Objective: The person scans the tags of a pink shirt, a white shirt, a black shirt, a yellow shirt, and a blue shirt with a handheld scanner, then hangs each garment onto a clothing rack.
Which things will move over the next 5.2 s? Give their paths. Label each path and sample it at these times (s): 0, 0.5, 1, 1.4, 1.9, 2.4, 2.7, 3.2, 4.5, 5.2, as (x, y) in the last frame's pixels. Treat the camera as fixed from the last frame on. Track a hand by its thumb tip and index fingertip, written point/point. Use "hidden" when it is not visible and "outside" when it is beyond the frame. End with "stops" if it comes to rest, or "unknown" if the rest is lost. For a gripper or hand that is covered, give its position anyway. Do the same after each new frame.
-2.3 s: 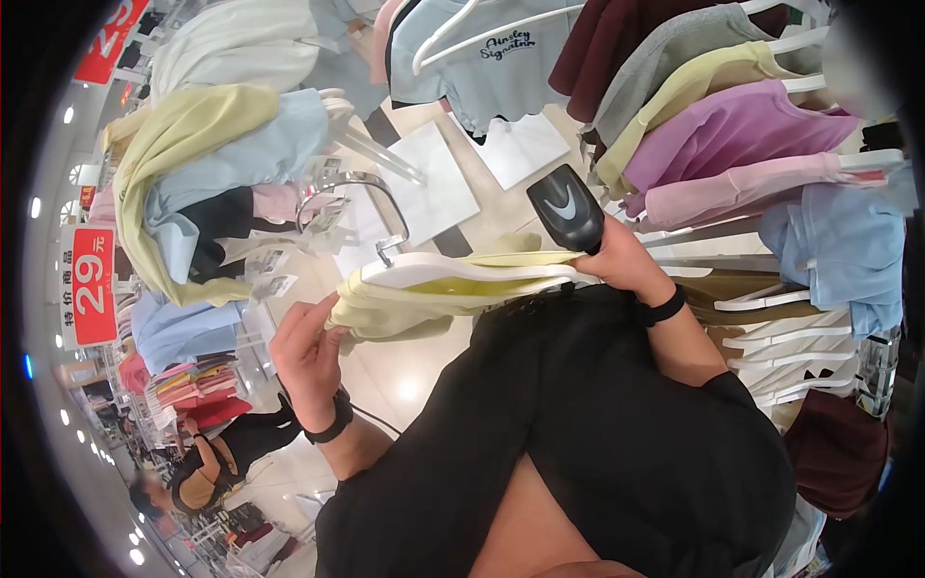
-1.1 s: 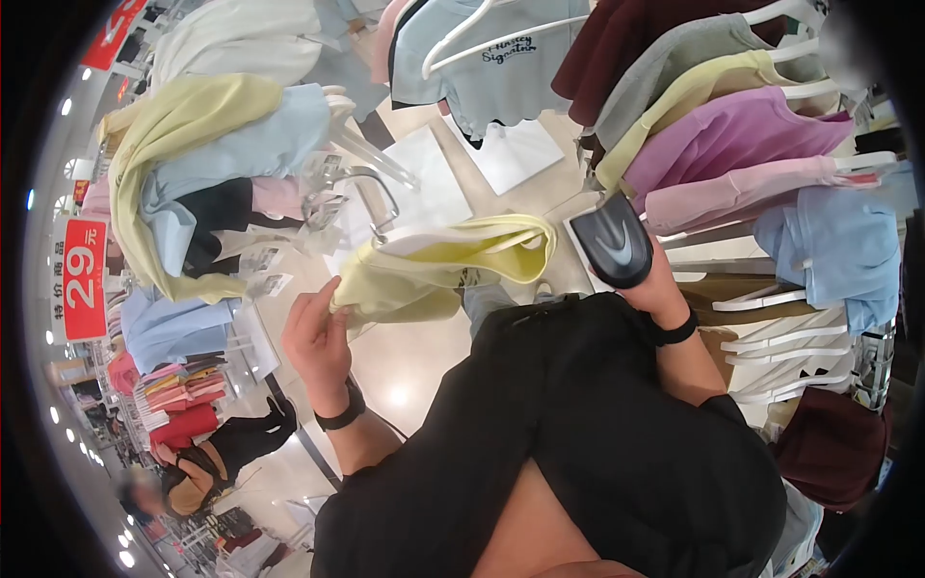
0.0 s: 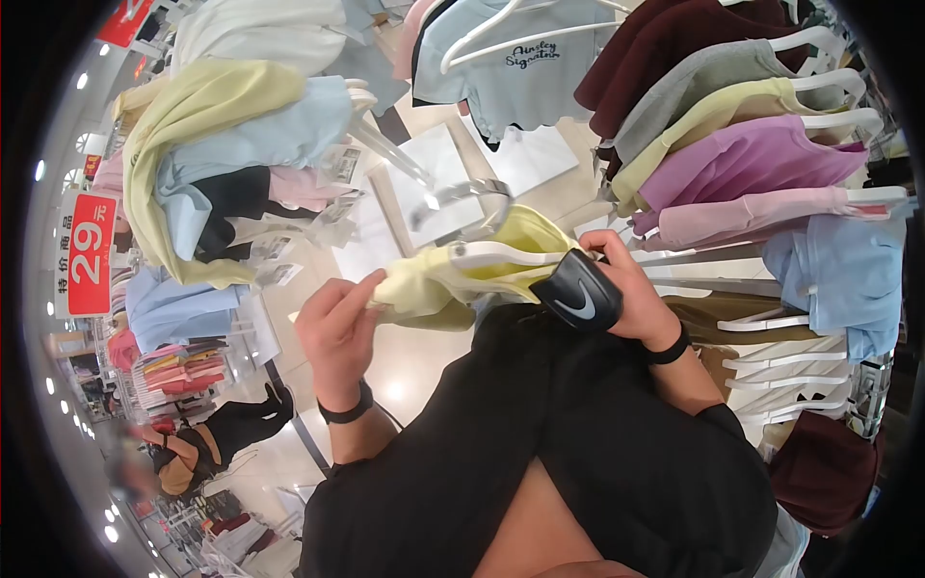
black handheld barcode scanner: (578, 293) (557, 301) (613, 269) (615, 266) (643, 250) (568, 221) (558, 183) (548, 155) (606, 179) (606, 178)
yellow T-shirt with black lettering: (455, 277) (466, 277) (474, 267) (515, 259) (500, 247) (482, 225) (472, 199) (455, 164) (528, 70) (534, 62)
white plastic hanger: (488, 257) (513, 255) (533, 237) (528, 225) (470, 196) (474, 193) (460, 156) (425, 118) outside outside
left hand: (376, 302)/(376, 274) (400, 299)/(404, 265) (378, 294)/(361, 254) (441, 268)/(434, 255) (388, 252)/(380, 245) (396, 219)/(388, 211) (377, 178)/(374, 161) (370, 158)/(369, 146) (474, 10)/(469, 3) (459, 9)/outside
right hand: (577, 308)/(569, 271) (563, 314)/(547, 274) (593, 288)/(588, 245) (594, 288)/(594, 240) (614, 263)/(632, 194) (555, 243)/(558, 202) (539, 201)/(545, 158) (533, 181)/(534, 145) (601, 199)/(602, 176) (600, 196)/(603, 171)

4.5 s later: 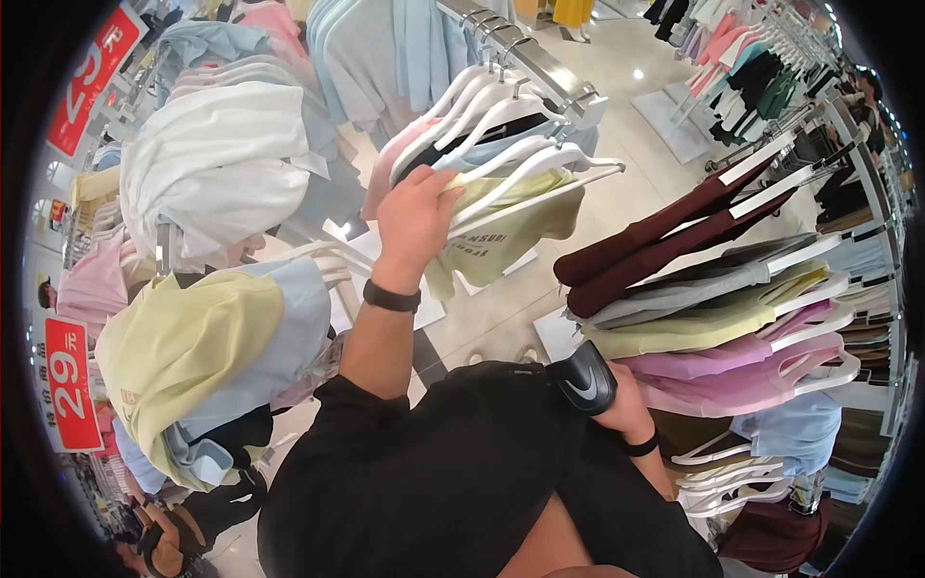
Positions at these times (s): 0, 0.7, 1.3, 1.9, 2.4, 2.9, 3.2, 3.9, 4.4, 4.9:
black handheld barcode scanner: (582, 379) (583, 379) (581, 377) (587, 370) (595, 367) (595, 366) (599, 369) (552, 434) (509, 445) (434, 490)
light blue T-shirt: (428, 51) (428, 51) (428, 51) (428, 51) (433, 31) (419, 8) (347, 1) (343, 363) (415, 435) (410, 455)
left hand: (460, 191)/(454, 177) (445, 196)/(434, 167) (469, 241)/(468, 226) (442, 81)/(428, 80) (431, 17)/(392, 4) outside outside (241, 419)/(236, 343) (370, 456)/(361, 439) (432, 474)/(431, 460)
right hand: (577, 399)/(579, 375) (577, 397)/(580, 372) (574, 396)/(576, 370) (576, 390)/(579, 365) (583, 388)/(589, 361) (586, 389)/(591, 365) (588, 395)/(590, 368) (528, 445)/(519, 406) (489, 471)/(486, 433) (448, 510)/(414, 476)

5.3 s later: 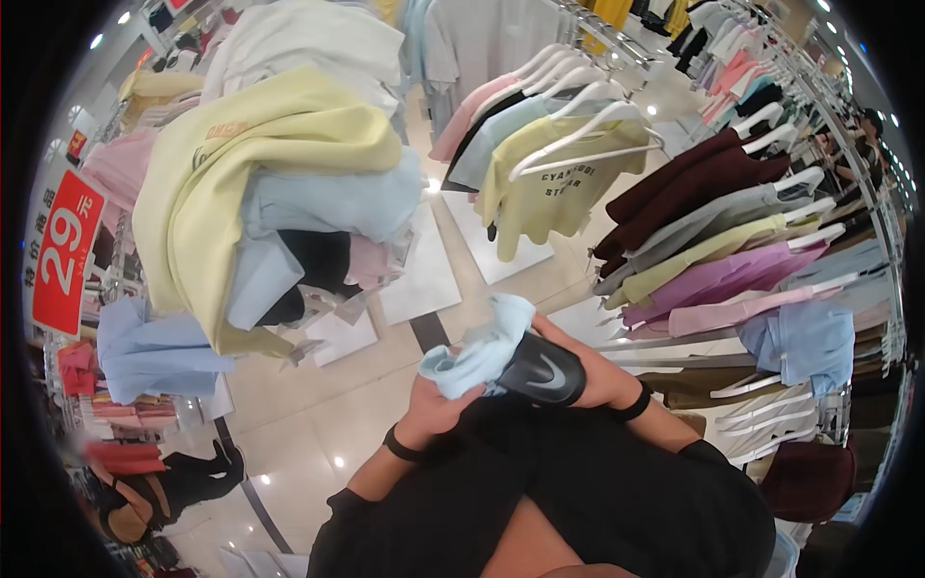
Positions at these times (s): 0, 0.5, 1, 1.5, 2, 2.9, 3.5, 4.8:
black handheld barcode scanner: (541, 371) (572, 354) (614, 352) (623, 351) (619, 349) (609, 353) (633, 341) (576, 374)
light blue T-shirt: (477, 351) (518, 364) (573, 352) (540, 342) (489, 381) (501, 375) (507, 363) (487, 410)
left hand: (478, 383)/(468, 356) (467, 397)/(447, 344) (462, 359)/(459, 351) (438, 356)/(439, 354) (455, 390)/(447, 383) (443, 394)/(444, 381) (421, 384)/(423, 364) (511, 392)/(510, 371)
right hand: (538, 401)/(525, 316) (560, 397)/(552, 331) (595, 388)/(602, 327) (596, 386)/(607, 330) (585, 385)/(588, 349) (581, 393)/(586, 339) (595, 380)/(600, 339) (561, 423)/(549, 372)

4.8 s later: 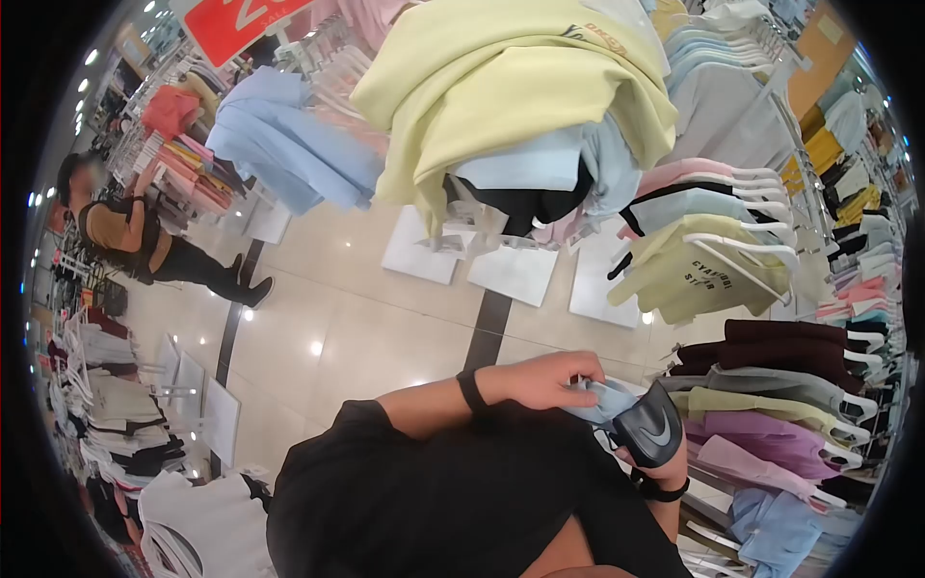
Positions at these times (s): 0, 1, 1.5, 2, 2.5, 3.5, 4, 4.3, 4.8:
black handheld barcode scanner: (649, 425) (656, 405) (689, 383) (682, 380) (685, 395) (716, 409) (713, 425) (704, 418) (669, 426)
white plastic hanger: (749, 260) (749, 260) (749, 260) (749, 260) (749, 260) (767, 268) (717, 288) (664, 301) (622, 363)
light blue T-shirt: (604, 402) (610, 365) (620, 332) (615, 330) (615, 340) (719, 293) (676, 322) (612, 324) (549, 358)
left hand: (590, 404)/(600, 388) (593, 325)/(597, 318) (596, 262)/(605, 251) (578, 273)/(582, 264) (620, 302)/(632, 300) (722, 262)/(729, 257) (665, 287)/(673, 279) (593, 306)/(600, 304) (546, 335)/(553, 334)
right hand: (611, 455)/(629, 410) (628, 433)/(650, 387) (658, 407)/(686, 369) (651, 405)/(678, 364) (658, 417)/(676, 391) (695, 427)/(710, 404) (690, 432)/(703, 410) (678, 428)/(694, 407) (648, 425)/(677, 388)

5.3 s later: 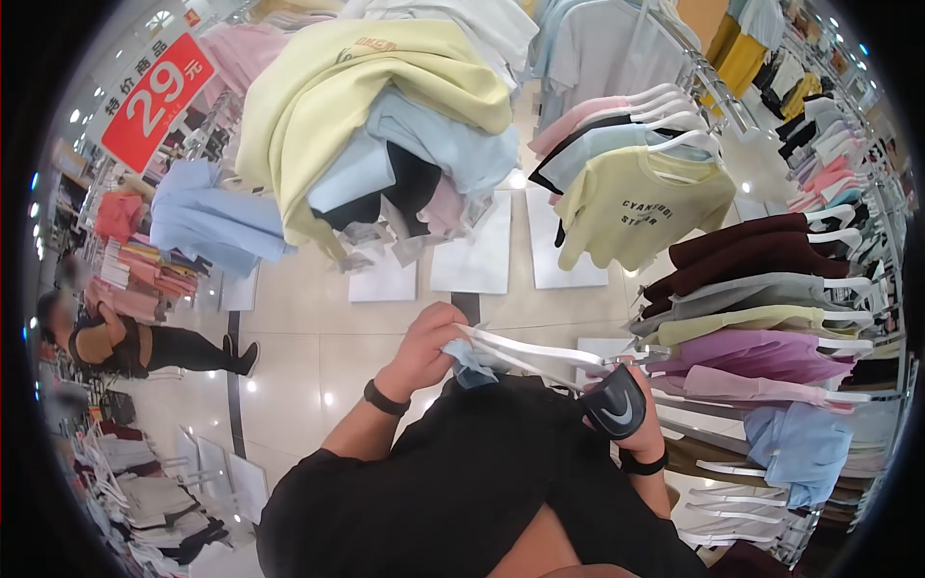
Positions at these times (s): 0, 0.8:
black handheld barcode scanner: (614, 405) (673, 458)
white plastic hanger: (546, 358) (602, 398)
light blue T-shirt: (468, 364) (496, 364)
left hand: (461, 347)/(467, 344) (474, 312)/(498, 299)
right hand: (588, 413)/(597, 378) (633, 463)/(651, 434)

